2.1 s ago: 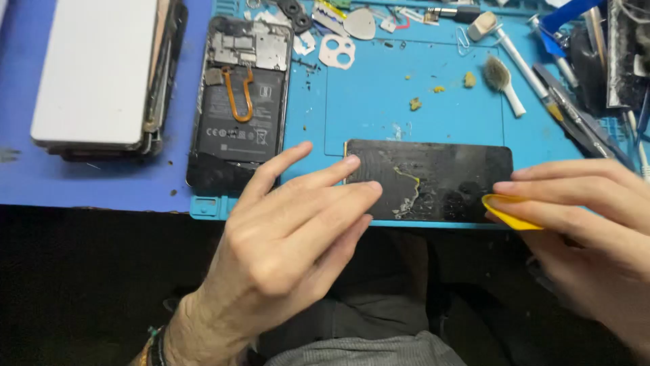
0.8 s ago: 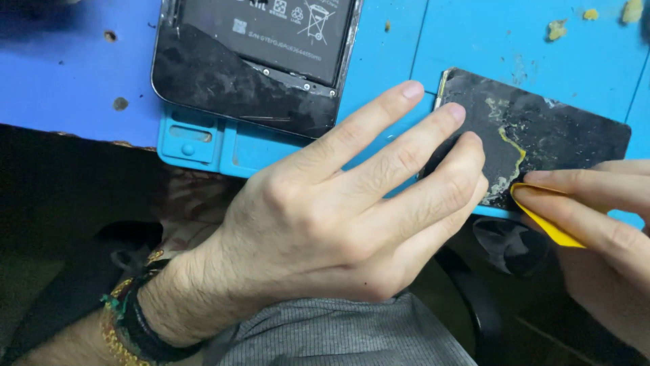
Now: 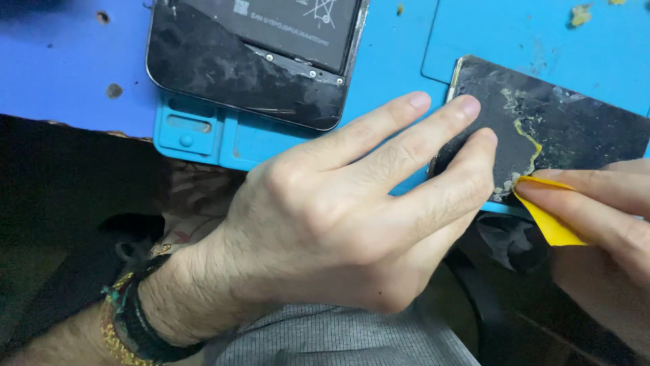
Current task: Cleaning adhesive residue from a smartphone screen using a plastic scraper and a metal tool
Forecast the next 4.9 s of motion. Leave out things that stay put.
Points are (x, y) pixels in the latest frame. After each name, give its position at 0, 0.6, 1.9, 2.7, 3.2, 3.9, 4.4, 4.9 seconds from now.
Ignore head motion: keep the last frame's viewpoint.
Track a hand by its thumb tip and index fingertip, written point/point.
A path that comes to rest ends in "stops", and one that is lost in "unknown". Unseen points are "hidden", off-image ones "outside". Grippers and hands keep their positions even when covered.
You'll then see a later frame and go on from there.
yellow plastic scraper: (548, 217) (534, 210) (552, 212) (535, 210) (542, 217) (562, 222) (553, 222) (537, 217)
left hand: (470, 193)/(488, 150) (488, 194)/(491, 156) (468, 194)/(484, 151) (472, 196)/(486, 150) (473, 192)/(485, 149) (471, 191)/(481, 148) (466, 197)/(479, 150) (471, 190)/(478, 152)
right hand: (528, 238)/(529, 184) (565, 221)/(525, 181) (536, 230)/(529, 179) (533, 240)/(531, 182) (520, 232)/(524, 190) (552, 245)/(528, 190) (529, 241)/(519, 186) (531, 225)/(523, 183)

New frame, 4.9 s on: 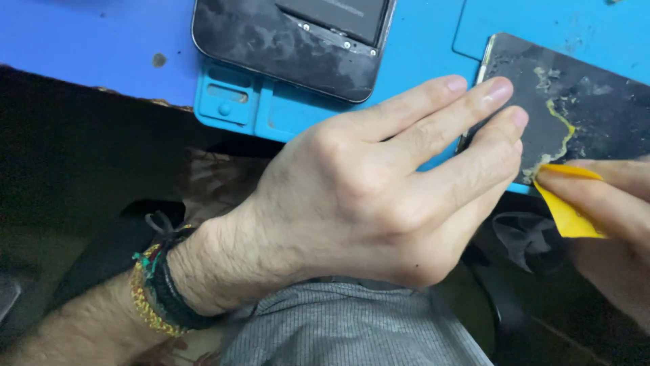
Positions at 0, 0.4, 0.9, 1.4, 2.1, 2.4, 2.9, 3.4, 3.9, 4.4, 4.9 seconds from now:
yellow plastic scraper: (565, 207) (586, 208) (571, 212) (557, 205) (571, 210) (561, 205) (574, 208) (559, 204) (545, 203) (563, 199) (572, 201)
left hand: (506, 166)/(511, 132) (517, 165)/(516, 126) (519, 166)/(522, 128) (518, 159)/(518, 132) (519, 163)/(522, 126) (514, 169)/(522, 126) (517, 162)/(520, 130) (518, 169)/(528, 135) (520, 167)/(533, 137) (522, 182)/(535, 139) (507, 177)/(530, 136)
right hand: (558, 216)/(551, 172) (567, 245)/(562, 179) (574, 224)/(548, 181) (569, 224)/(542, 170) (569, 229)/(562, 179) (552, 221)/(545, 175) (599, 226)/(554, 175) (572, 219)/(544, 166) (574, 230)/(558, 178) (577, 220)/(542, 165) (551, 224)/(558, 168)

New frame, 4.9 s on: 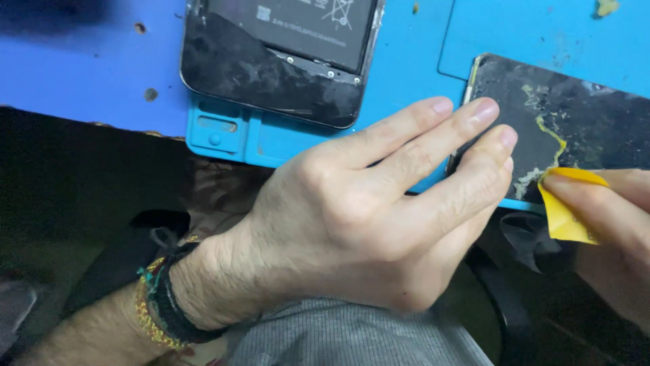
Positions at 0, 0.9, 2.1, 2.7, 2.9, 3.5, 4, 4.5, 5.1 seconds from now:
yellow plastic scraper: (565, 211) (550, 205) (564, 213) (568, 209) (551, 206) (569, 208) (550, 204) (544, 200) (537, 201)
left hand: (481, 201)/(507, 157) (491, 195)/(509, 159) (505, 193)/(514, 166) (506, 197)/(515, 162) (505, 196)/(514, 167) (509, 195)/(517, 167) (509, 191)/(514, 169) (497, 195)/(514, 154) (485, 198)/(504, 160)
right hand: (546, 234)/(549, 179) (554, 224)/(548, 172) (581, 241)/(556, 180) (586, 234)/(560, 178) (581, 229)/(565, 181) (584, 224)/(561, 175) (585, 238)/(559, 177) (576, 240)/(550, 178) (569, 234)/(557, 181)

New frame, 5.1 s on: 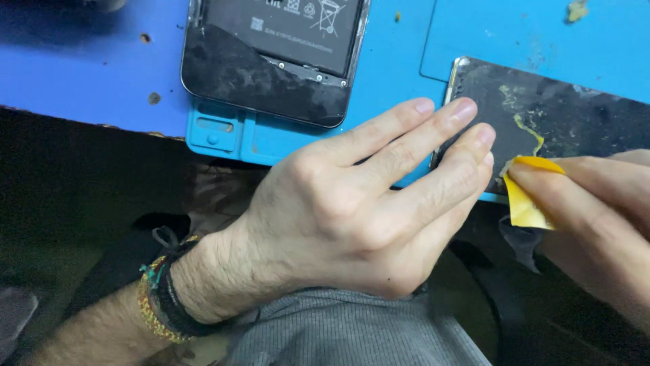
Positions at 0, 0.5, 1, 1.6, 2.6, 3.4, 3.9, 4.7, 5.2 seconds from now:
yellow plastic scraper: (526, 199) (533, 204) (556, 208) (544, 202) (549, 206) (575, 203) (541, 197) (536, 190) (545, 194)
left hand: (467, 192)/(487, 157) (479, 187)/(494, 150) (479, 188)/(494, 150) (477, 184)/(492, 151) (480, 182)/(491, 158) (483, 187)/(498, 157) (478, 188)/(494, 152) (486, 183)/(497, 159) (480, 188)/(496, 155)
right hand: (557, 230)/(544, 179) (554, 232)/(524, 174) (566, 228)/(540, 179) (548, 226)/(522, 171) (576, 222)/(542, 173) (574, 225)/(564, 171) (570, 231)/(555, 165) (594, 228)/(556, 170) (567, 220)/(533, 167)

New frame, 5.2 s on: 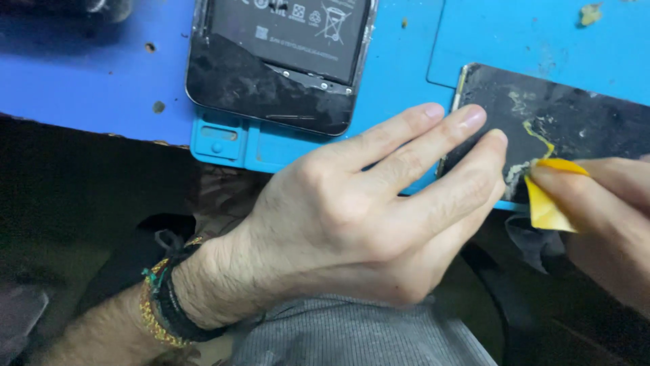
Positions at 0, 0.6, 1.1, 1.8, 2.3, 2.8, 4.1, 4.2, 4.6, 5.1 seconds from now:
yellow plastic scraper: (548, 201) (542, 195) (550, 202) (559, 200) (537, 192) (542, 189) (572, 206) (545, 196) (583, 212) (538, 191)
left hand: (482, 203)/(498, 167) (496, 194)/(503, 166) (502, 192)/(508, 164) (502, 186)/(505, 168) (491, 197)/(500, 166) (496, 193)/(503, 160) (489, 195)/(495, 157) (485, 190)/(498, 157) (486, 194)/(495, 157) (494, 186)/(501, 155)
right hand: (571, 228)/(536, 175) (547, 225)/(525, 159) (572, 232)/(544, 168) (580, 229)/(549, 163) (585, 232)/(561, 171) (549, 224)/(538, 156) (588, 236)/(557, 170) (544, 233)/(542, 164) (567, 219)/(546, 164) (536, 231)/(536, 161)

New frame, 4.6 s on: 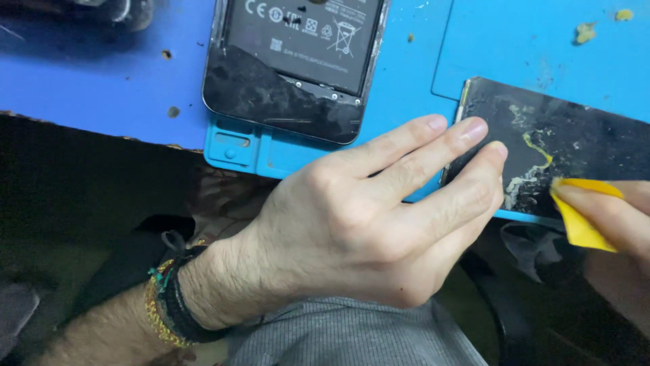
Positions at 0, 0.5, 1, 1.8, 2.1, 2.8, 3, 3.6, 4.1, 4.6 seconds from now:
yellow plastic scraper: (581, 220) (537, 199) (535, 195) (596, 211) (561, 206) (564, 207) (546, 205) (559, 205) (554, 204) (571, 205)
right hand: (565, 226)/(545, 172) (535, 237)/(535, 170) (558, 219)/(531, 165) (592, 225)/(569, 180) (587, 225)/(553, 174) (577, 231)/(547, 173) (563, 237)/(537, 172) (571, 228)/(545, 171) (583, 231)/(536, 169) (584, 226)/(562, 175)

